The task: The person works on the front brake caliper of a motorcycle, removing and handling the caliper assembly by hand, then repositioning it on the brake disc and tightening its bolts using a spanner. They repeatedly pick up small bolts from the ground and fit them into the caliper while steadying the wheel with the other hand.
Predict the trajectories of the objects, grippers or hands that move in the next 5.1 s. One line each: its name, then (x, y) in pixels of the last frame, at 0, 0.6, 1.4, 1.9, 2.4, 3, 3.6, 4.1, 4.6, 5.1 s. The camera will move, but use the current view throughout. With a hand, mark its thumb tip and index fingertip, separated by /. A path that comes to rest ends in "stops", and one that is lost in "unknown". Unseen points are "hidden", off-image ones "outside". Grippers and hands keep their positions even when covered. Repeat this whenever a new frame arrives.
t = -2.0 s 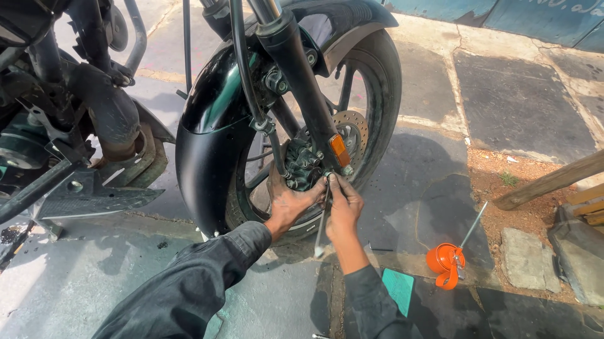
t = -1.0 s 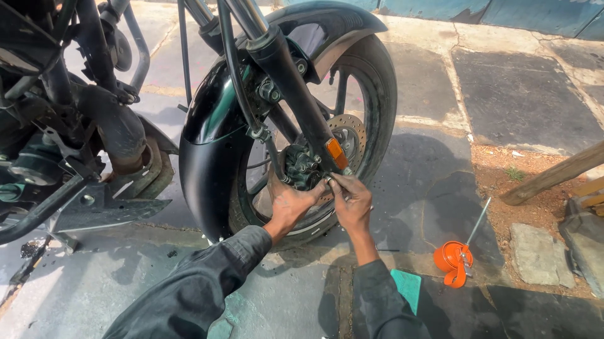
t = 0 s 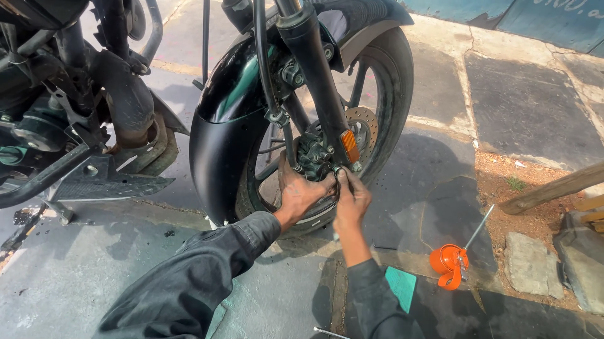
long silver ring spanner: (337, 205) (364, 177) (365, 187) (351, 191) (350, 196) (354, 206) (347, 206) (379, 198) (379, 143) (366, 114)
left hand: (333, 174)/(303, 145) (339, 177)/(300, 143) (335, 174)/(301, 146) (338, 168)/(299, 143) (335, 169)/(298, 143) (329, 161)/(303, 144) (330, 155)/(302, 138) (349, 179)/(305, 142) (338, 172)/(297, 146) (338, 168)/(298, 148)
right hand: (342, 175)/(339, 169) (341, 176)/(343, 166) (346, 191)/(352, 182) (340, 187)/(344, 192) (345, 194)/(350, 201) (353, 205)/(356, 211) (351, 211)/(338, 228) (390, 196)/(376, 203) (368, 161)/(381, 149) (381, 98)/(391, 96)

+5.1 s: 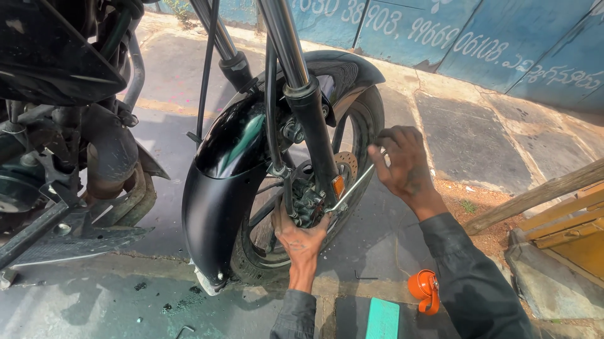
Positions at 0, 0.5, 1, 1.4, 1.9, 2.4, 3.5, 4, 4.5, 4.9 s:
long silver ring spanner: (363, 176) (364, 172) (360, 178) (360, 183) (360, 183) (368, 192) (364, 179) (359, 175) (353, 174) (353, 188)
left hand: (327, 213)/(288, 194) (329, 211)/(287, 192) (326, 208)/(289, 192) (325, 208)/(285, 189) (328, 209)/(291, 190) (328, 208)/(290, 189) (327, 208)/(286, 188) (326, 204)/(285, 186) (327, 199)/(288, 184) (323, 206)/(285, 187)
right hand: (370, 153)/(378, 150) (382, 115)/(390, 120) (381, 128)/(393, 129) (426, 101)/(439, 91) (457, 81)/(476, 84) (372, 184)/(377, 186) (352, 197)/(364, 171) (383, 123)/(392, 129) (393, 118)/(404, 116) (351, 178)/(360, 177)

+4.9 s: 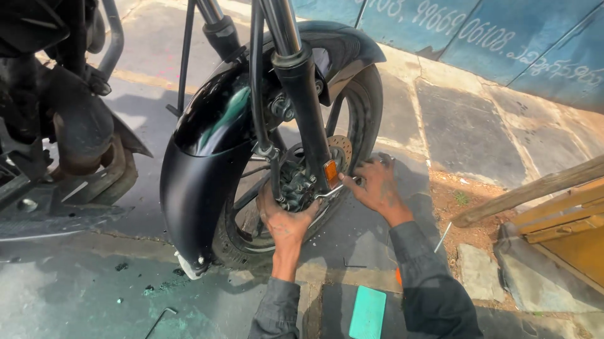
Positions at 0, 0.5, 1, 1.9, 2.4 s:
long silver ring spanner: (349, 182) (348, 239) (311, 303) stops
left hand: (317, 199)/(277, 177) (322, 206)/(277, 178) (320, 208)/(281, 174) (327, 204)/(285, 177) (320, 205)/(289, 181)
right hand: (348, 171)/(357, 170) (344, 226)/(347, 251) (307, 302)/(319, 292) (307, 307)/(319, 299) (305, 307)/(319, 297)

